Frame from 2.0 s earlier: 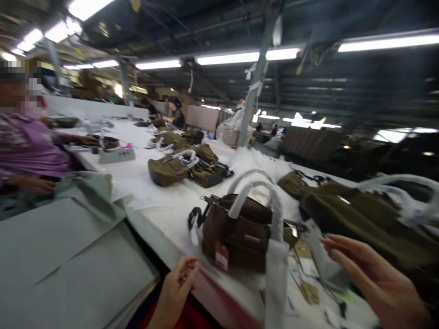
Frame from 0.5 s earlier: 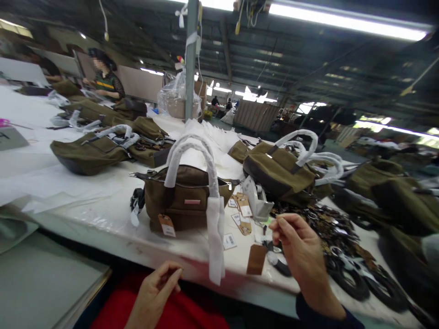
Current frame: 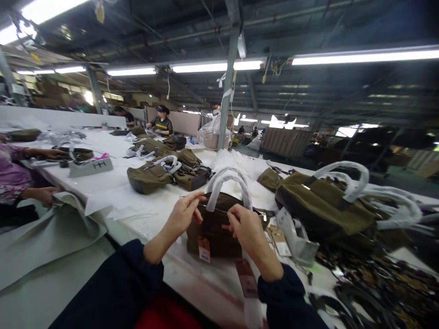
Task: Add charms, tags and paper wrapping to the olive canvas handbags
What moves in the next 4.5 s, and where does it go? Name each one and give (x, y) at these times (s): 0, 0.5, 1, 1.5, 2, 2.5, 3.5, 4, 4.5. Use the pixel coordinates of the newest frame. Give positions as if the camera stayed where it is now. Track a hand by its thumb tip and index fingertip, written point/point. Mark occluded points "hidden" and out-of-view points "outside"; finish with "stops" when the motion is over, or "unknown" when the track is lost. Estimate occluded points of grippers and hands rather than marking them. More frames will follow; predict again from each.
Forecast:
brown cardboard hang tag: (246, 277) (242, 252) (282, 241) stops
hang tag with white barcode label: (267, 280) (267, 280) (267, 280) (267, 280) (263, 301) (262, 318) outside outside outside
left hand: (202, 200)/(205, 194) (200, 201)/(201, 196) (186, 225)/(184, 220) (178, 252)/(176, 247) (194, 263)/(193, 259) (195, 271)/(194, 267) outside outside outside
right hand: (231, 213)/(228, 219) (271, 209)/(269, 212) (275, 203)/(276, 206) (263, 262)/(261, 262) (246, 278)/(242, 274) (249, 290)/(251, 286) (254, 301)/(252, 298) (257, 304)/(256, 309) outside

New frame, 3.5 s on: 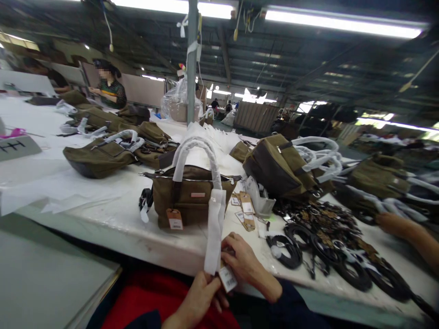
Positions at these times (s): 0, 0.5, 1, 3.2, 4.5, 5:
hang tag with white barcode label: (227, 276) (232, 291) (251, 312) hidden hidden hidden
left hand: (227, 275)/(231, 287) (233, 287)/(239, 293) (254, 320)/(263, 326) (31, 293)/(40, 292) (23, 296)/(23, 298) (42, 288)/(26, 308)
right hand: (223, 253)/(221, 252) (225, 255)/(225, 259) (241, 284)/(243, 290) (92, 305)/(95, 304) (16, 311)/(39, 310) (14, 316)/(39, 316)

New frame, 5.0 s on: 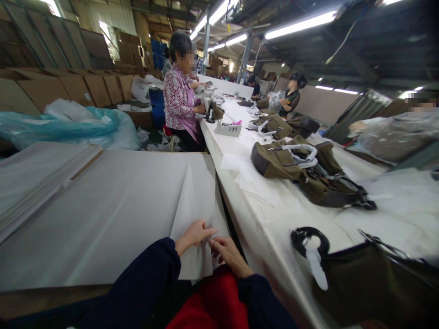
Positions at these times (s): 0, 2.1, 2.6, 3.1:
large sheet of wrapping paper: (120, 215) (158, 231) (167, 233) (169, 242)
left hand: (215, 230)/(206, 232) (119, 206)/(99, 201) (117, 203)/(115, 205) (136, 214)/(140, 219)
right hand: (210, 241)/(212, 251) (230, 233)/(230, 235) (237, 239)/(238, 238) (224, 235)/(223, 233)

